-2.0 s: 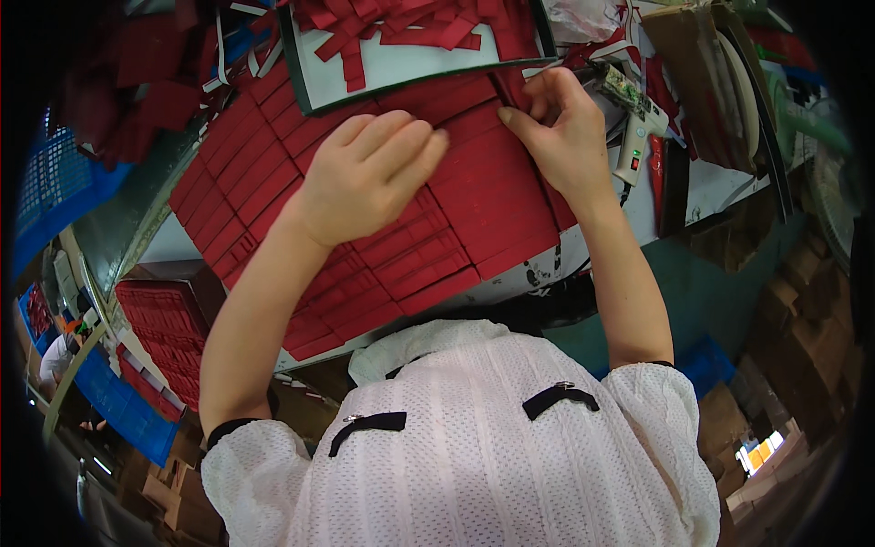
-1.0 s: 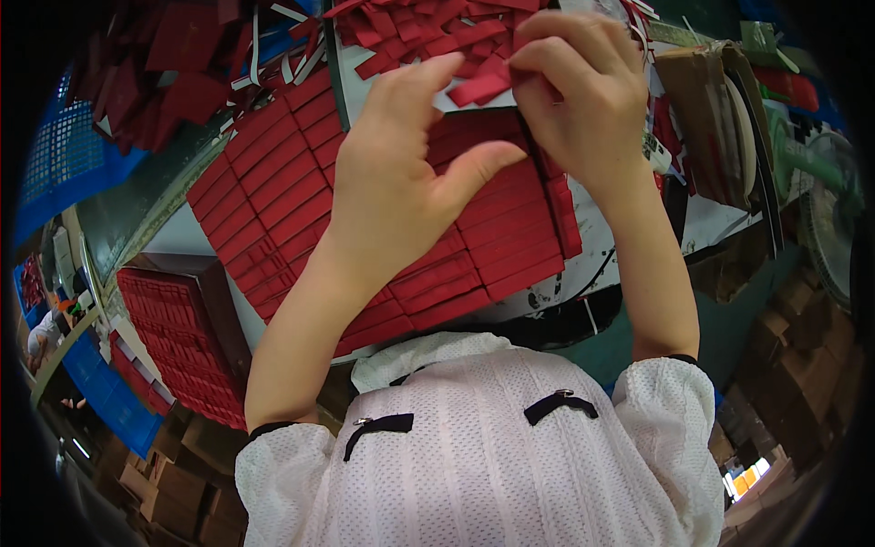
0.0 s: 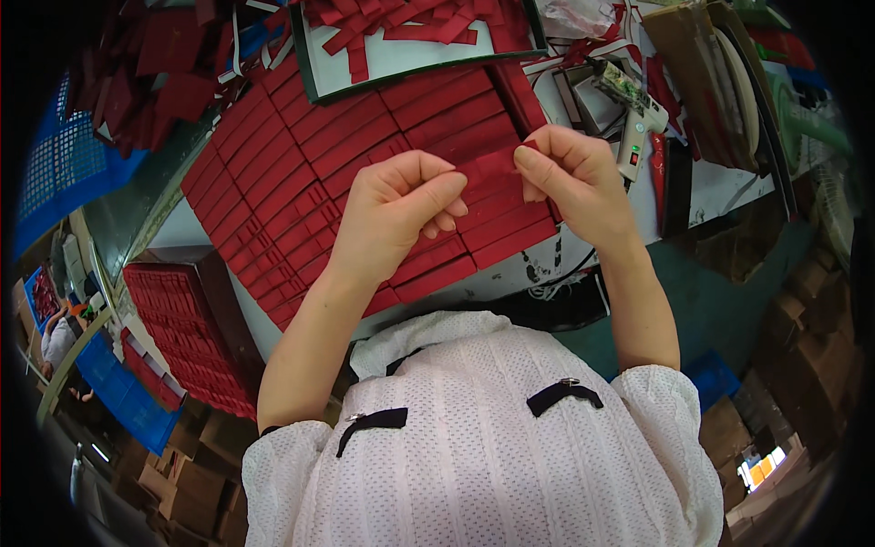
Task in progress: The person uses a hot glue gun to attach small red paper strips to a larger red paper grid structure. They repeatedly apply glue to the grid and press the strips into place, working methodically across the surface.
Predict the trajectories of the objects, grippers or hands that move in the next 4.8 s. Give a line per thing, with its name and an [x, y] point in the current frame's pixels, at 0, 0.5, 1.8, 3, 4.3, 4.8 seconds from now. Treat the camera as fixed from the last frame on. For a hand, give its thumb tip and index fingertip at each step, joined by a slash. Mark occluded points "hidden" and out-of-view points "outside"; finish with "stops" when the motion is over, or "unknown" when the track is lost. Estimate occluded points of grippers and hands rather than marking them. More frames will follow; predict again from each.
small red strip: [489, 167] [480, 150] [468, 144] stops
left hand: [451, 170]/[460, 180] [437, 166]/[436, 178] [433, 161]/[422, 166] [455, 172]/[444, 180] [454, 179]/[434, 196] [453, 195]/[507, 156]
right hand: [514, 157]/[518, 172] [532, 124]/[531, 132] [505, 131]/[534, 113] [525, 121]/[531, 109] [514, 146]/[542, 135] [482, 9]/[479, 4]

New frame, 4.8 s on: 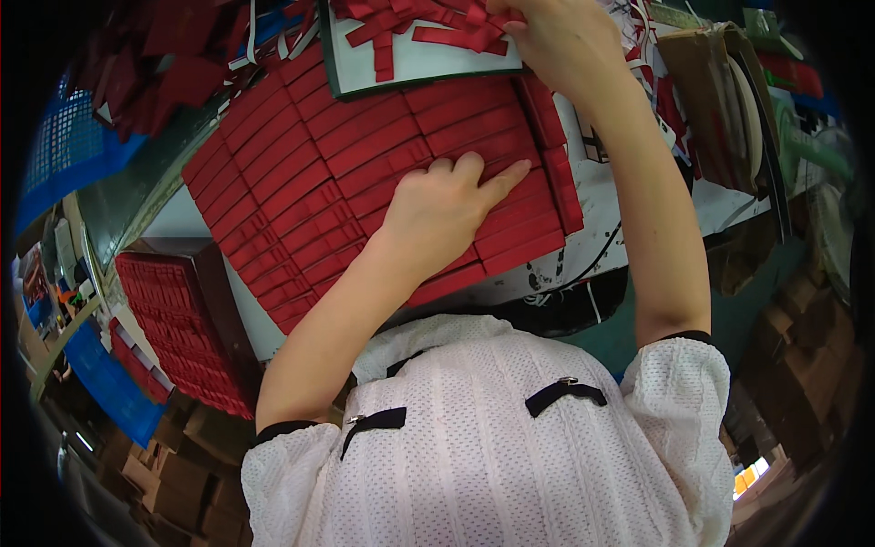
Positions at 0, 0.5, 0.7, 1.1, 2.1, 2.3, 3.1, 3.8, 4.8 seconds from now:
small red strip: hidden [491, 61] [519, 126] [508, 194] [504, 192] stops
left hand: [466, 201]/[523, 167] [435, 84]/[463, 103] [471, 132]/[479, 152] [470, 198]/[466, 209] [467, 203]/[452, 213] [467, 210]/[491, 185] [451, 96]/[430, 54] [499, 215]/[483, 223] [478, 224]/[463, 234]
right hand: [513, 20]/[511, 15] [516, 55]/[527, 55] [551, 124]/[562, 118] [601, 159]/[618, 146] [530, 176]/[569, 143] [543, 156]/[582, 127] [496, 86]/[497, 65] [597, 186]/[601, 175] [540, 197]/[577, 179]

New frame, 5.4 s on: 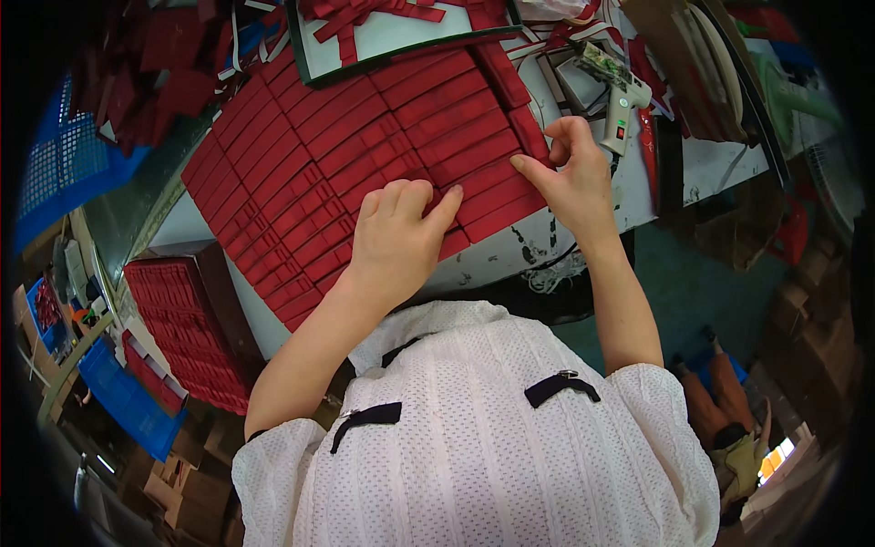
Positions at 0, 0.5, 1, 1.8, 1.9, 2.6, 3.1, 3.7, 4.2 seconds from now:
left hand: [436, 222]/[456, 191] [426, 137]/[425, 119] [423, 150]/[429, 139] [413, 170]/[419, 155] [416, 172]/[427, 153] [411, 145]/[406, 136] [405, 151]/[419, 135] [406, 154]/[411, 142] [410, 161]/[437, 126]
right hand: [519, 160]/[551, 138] [488, 107]/[495, 103] [491, 108]/[496, 108] [510, 111]/[511, 98] [513, 124]/[515, 108] [490, 127]/[494, 111] [487, 107]/[492, 102] [479, 107]/[489, 103] [477, 108]/[492, 103]

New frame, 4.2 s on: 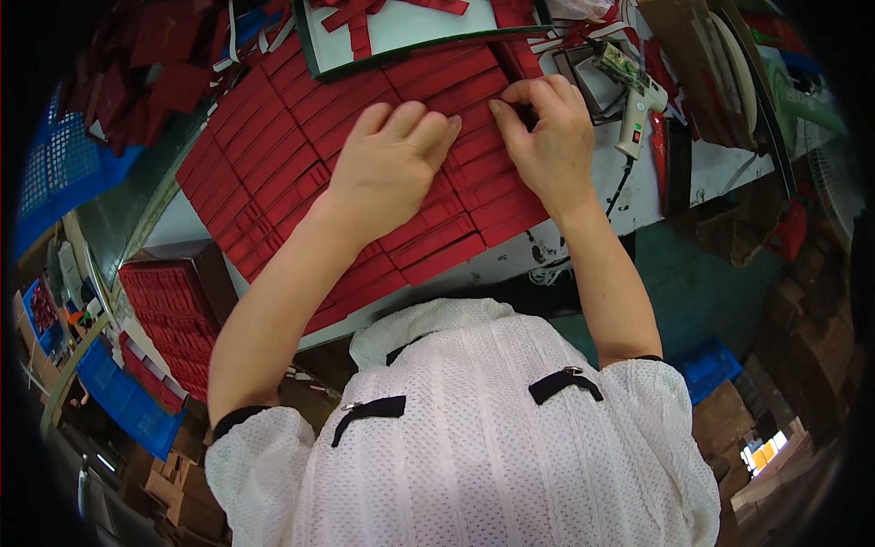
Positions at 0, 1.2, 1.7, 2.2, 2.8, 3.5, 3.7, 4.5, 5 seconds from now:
left hand: [424, 161]/[453, 126] [487, 217]/[465, 134] [499, 220]/[476, 148] [498, 185]/[494, 122] [497, 182]/[490, 116] [498, 175]/[497, 112] [453, 186]/[453, 151] [429, 131]/[431, 122] [401, 151]/[440, 123]
right hand: [495, 108]/[511, 104] [490, 177]/[532, 98] [516, 121]/[525, 105] [501, 110]/[507, 106] [513, 113]/[516, 109] [507, 107]/[528, 87] [518, 111]/[530, 92] [474, 168]/[479, 119] [533, 161]/[554, 107]

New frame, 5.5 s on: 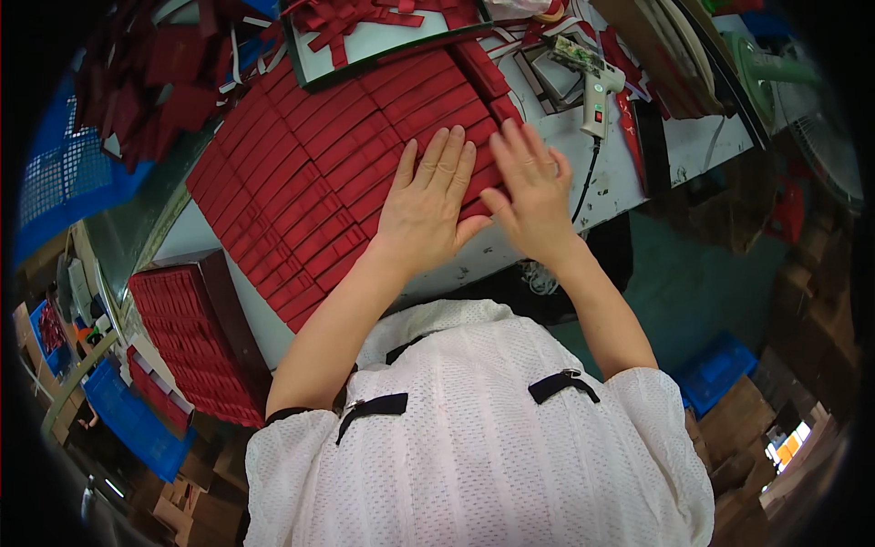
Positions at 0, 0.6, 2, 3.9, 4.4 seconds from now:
white hot glue gun: [596, 72] [591, 72] [586, 91] stops
dark green tray of red strips: [383, 11] [383, 11] [301, 146] hidden [308, 140]
left hand: [486, 219]/[468, 145] [390, 265]/[373, 214] [319, 232]/[284, 211] unknown
right hand: [488, 188]/[499, 136] [584, 85]/[583, 103] [503, 122]/[470, 61] [583, 194]/[585, 205] [546, 251]/[550, 239]

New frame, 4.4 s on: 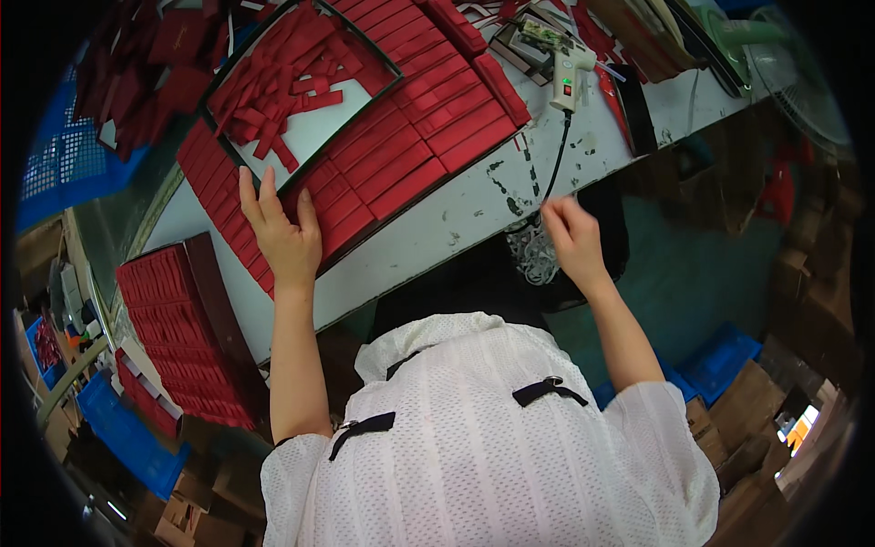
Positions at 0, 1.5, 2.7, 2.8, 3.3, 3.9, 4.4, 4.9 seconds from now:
white hot glue gun: [565, 53] [565, 53] [565, 53] [565, 53] [563, 48] [600, 63] [662, 230] [629, 279]
dark green tray of red strips: [298, 90] hidden [319, 51] [320, 49] [327, 54] [327, 54] [309, 78] [295, 120]
right hand: [541, 213]/[544, 202] [455, 107]/[455, 103] [581, 203]/[574, 178] [596, 140]/[603, 123] [563, 56]/[563, 67] [585, 89]/[606, 90] [651, 256]/[642, 220] [625, 301]/[609, 258]

